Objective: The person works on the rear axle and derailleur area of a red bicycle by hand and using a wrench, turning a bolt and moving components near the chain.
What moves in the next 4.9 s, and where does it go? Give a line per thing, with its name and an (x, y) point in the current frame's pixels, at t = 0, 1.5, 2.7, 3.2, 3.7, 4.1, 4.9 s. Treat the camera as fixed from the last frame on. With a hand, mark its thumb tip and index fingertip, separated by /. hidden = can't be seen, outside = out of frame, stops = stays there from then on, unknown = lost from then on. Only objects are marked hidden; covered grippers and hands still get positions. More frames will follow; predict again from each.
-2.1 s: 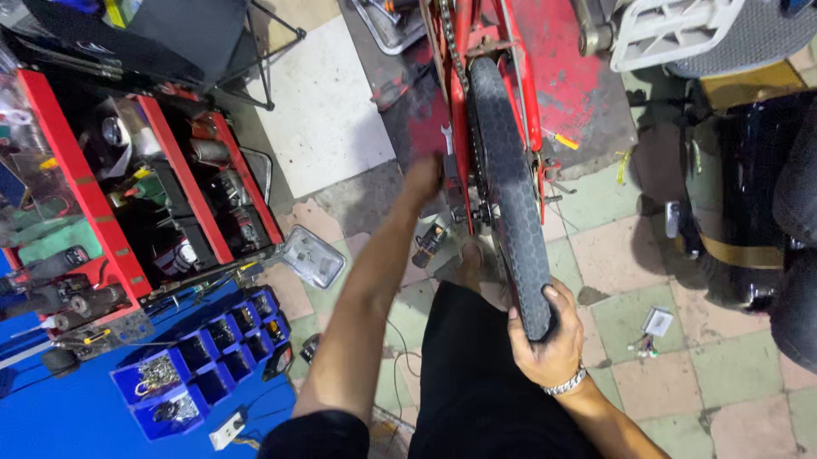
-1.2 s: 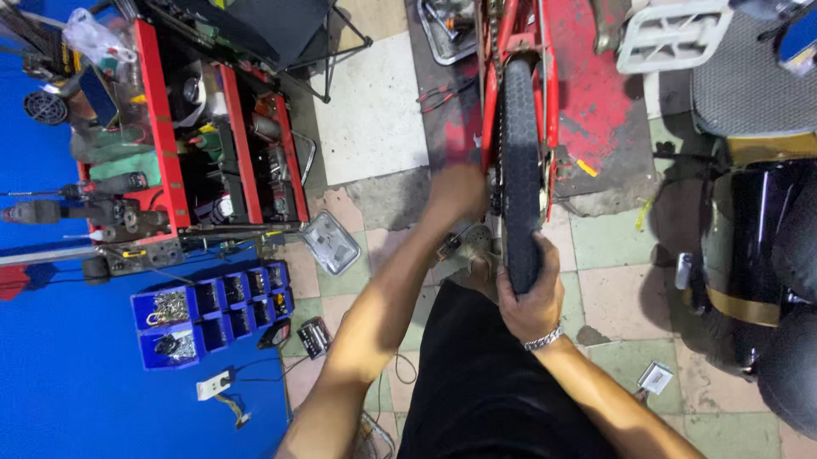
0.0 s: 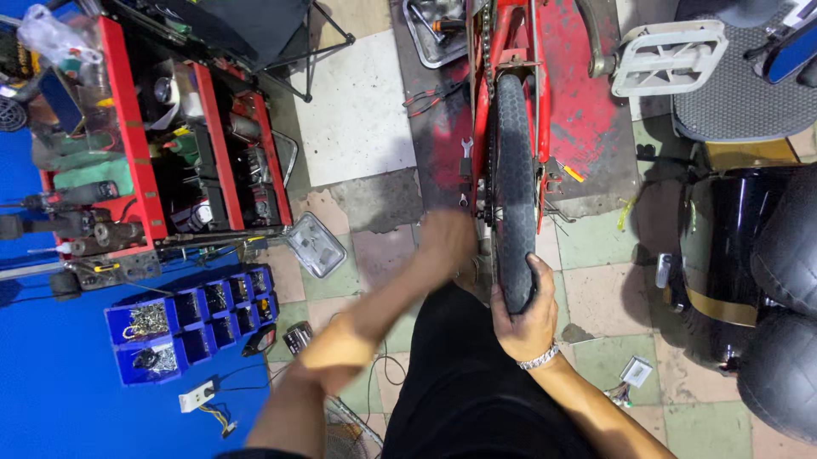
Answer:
red bicycle: (512, 147) (478, 143) (480, 151) stops
left hand: (462, 238)/(458, 241) (457, 196)/(458, 222) (454, 207)/(458, 214) (457, 212)/(461, 205) (463, 217)/(461, 213) (460, 207)/(458, 223) (465, 204)/(460, 221)
right hand: (498, 285)/(537, 256) (488, 261)/(521, 230) (486, 262)/(520, 229) unknown

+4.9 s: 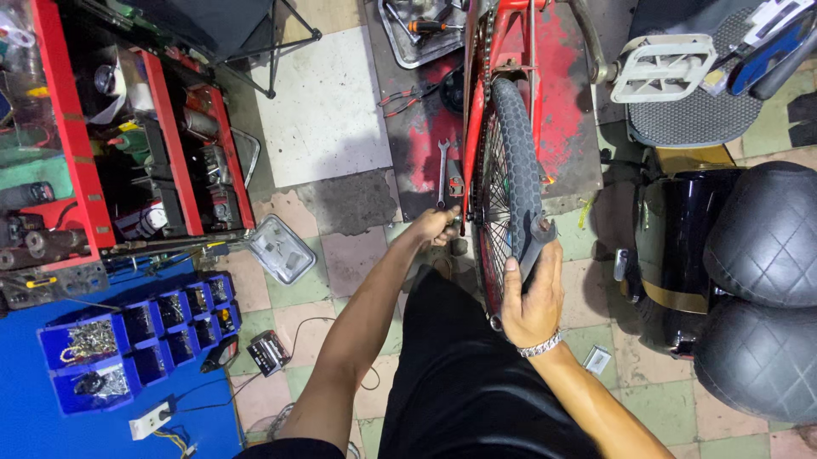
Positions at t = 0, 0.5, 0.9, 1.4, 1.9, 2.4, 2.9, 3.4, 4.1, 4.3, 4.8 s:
steel wrench: (535, 247) (529, 259) (462, 277) (449, 240) (454, 242) (454, 242) (454, 246) (452, 237) (440, 197) (444, 197) (446, 217)
red bicycle: (508, 150) (511, 153) (526, 160) (535, 171) (532, 170) (527, 168) (520, 166) (511, 162) (512, 146) (512, 146) (514, 155)
left hand: (459, 205)/(454, 221) (455, 220)/(441, 206) (467, 303)/(458, 281) (438, 258)/(435, 258) (446, 268)/(444, 263) (451, 273)/(440, 269) (455, 285)/(449, 275) (455, 274)/(445, 253) (428, 177)/(421, 173) (428, 164)/(427, 164) (476, 186)/(466, 196)
right hand: (512, 260)/(545, 225) (515, 261)/(525, 246) (509, 268)/(522, 242) (520, 266)/(548, 229) (517, 266)/(545, 229) (516, 266)/(543, 230) (510, 268)/(538, 230) stops

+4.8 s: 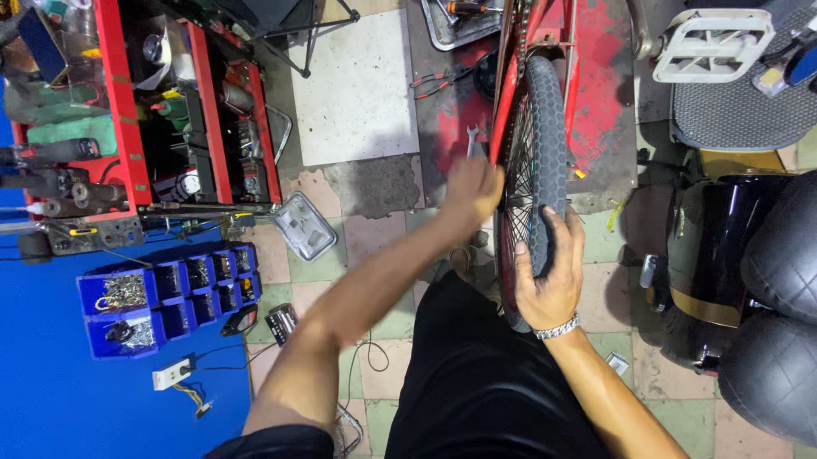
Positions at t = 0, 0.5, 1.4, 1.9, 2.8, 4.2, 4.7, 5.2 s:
steel wrench: (467, 202) (468, 221) (479, 192) (472, 236) (477, 190) (446, 225) (462, 248) (470, 253)
left hand: (498, 170)/(487, 179) (467, 240)/(467, 232) (488, 181)/(485, 178) (472, 264)/(470, 253) (484, 215)/(478, 214) (435, 247)/(431, 246) (466, 269)/(464, 265) (477, 276)/(471, 271)
right hand: (521, 243)/(551, 209) (516, 242)/(545, 208) (523, 245)/(553, 211) (523, 245)/(550, 209) (523, 255)/(552, 219) (516, 253)/(545, 221) stops

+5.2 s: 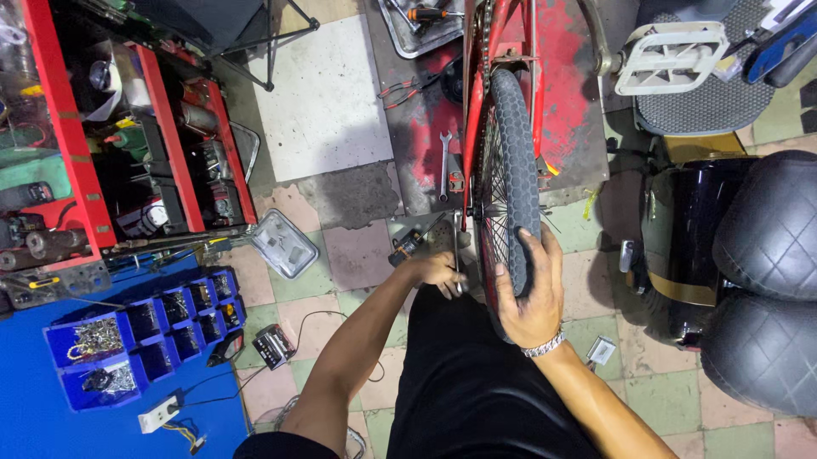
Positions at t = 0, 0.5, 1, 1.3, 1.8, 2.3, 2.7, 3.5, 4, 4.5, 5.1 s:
steel wrench: (456, 252) (465, 258) (464, 261) (461, 259) (465, 261) (455, 249) (446, 230) (467, 197) (460, 247) (444, 188) (465, 191)
red bicycle: (507, 143) (511, 138) (514, 137) (512, 138) (513, 137) (511, 132) (511, 129) (526, 157) (527, 150) (516, 121) (529, 147)
left hand: (465, 276)/(459, 271) (473, 268)/(479, 282) (469, 272)/(475, 282) (470, 271)/(475, 280) (473, 283)/(477, 285) (460, 264)/(454, 258) (445, 236)/(446, 230) (466, 193)/(463, 186) (463, 279)/(456, 261) (436, 179)/(434, 170) (468, 182)/(464, 176)

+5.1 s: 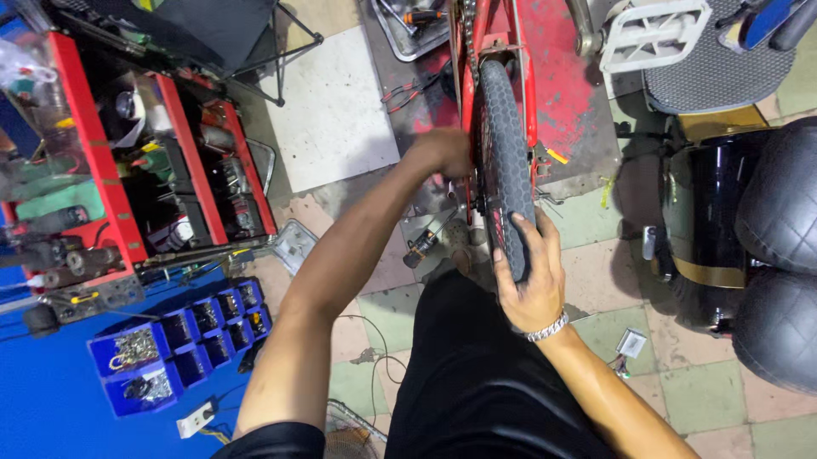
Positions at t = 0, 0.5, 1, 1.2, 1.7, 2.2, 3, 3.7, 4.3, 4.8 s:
steel wrench: (457, 186) (458, 232) (458, 222) (455, 221) (430, 215) (453, 191) (461, 231) (461, 228) (460, 225) (461, 232)
red bicycle: (502, 134) (507, 137) (495, 119) (492, 119) (495, 124) (509, 150) (505, 146) (505, 135) (497, 126) (494, 124)
left hand: (459, 177)/(455, 171) (464, 265)/(451, 253) (457, 233)/(457, 223) (451, 225)/(453, 216) (414, 235)/(408, 238) (452, 176)/(440, 180) (469, 267)/(458, 258) (481, 249)/(478, 246) (476, 256)/(465, 252) (470, 257)/(463, 261)
right hand: (499, 251)/(520, 214) (501, 252)/(522, 214) (495, 248)/(515, 214) (494, 245)/(513, 212) (495, 244)/(515, 207) (501, 256)/(524, 218) (501, 242)/(522, 205) (541, 102)/(550, 88) (527, 94)/(516, 120) (525, 97)/(509, 122)

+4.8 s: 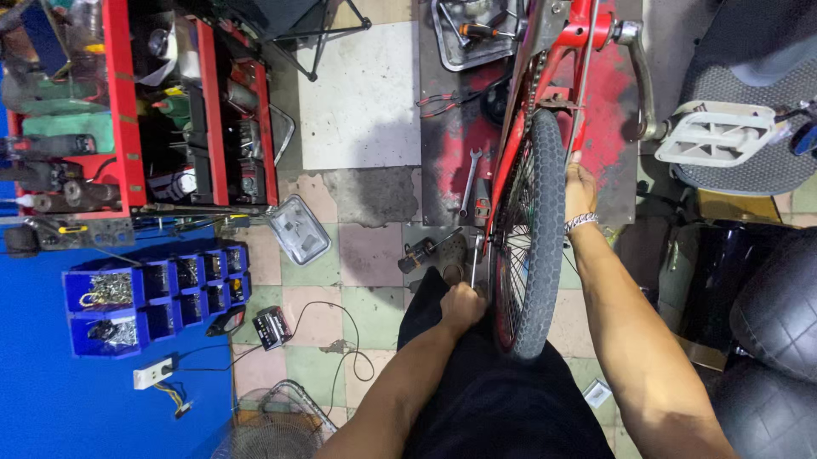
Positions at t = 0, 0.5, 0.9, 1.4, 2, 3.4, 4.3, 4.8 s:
steel wrench: (475, 265) (467, 261) (440, 261) (635, 442) (561, 283) (535, 261) (536, 272) (537, 268)
red bicycle: (537, 172) (538, 171) (528, 170) (588, 253) (627, 299) (603, 245) (562, 198) (567, 194)
left hand: (478, 293)/(469, 294) (469, 280)/(463, 290) (458, 281)/(453, 290) (612, 450)/(612, 436) (600, 351)/(576, 320) (587, 315)/(552, 280) (599, 154)/(535, 117) (607, 141)/(544, 107)
right hand: (576, 155)/(553, 174) (578, 158)/(559, 178) (573, 169)/(564, 171) (640, 435)/(617, 425) (559, 301)/(564, 288) (525, 279)/(529, 278) (529, 292)/(530, 291) (528, 288)/(530, 291)

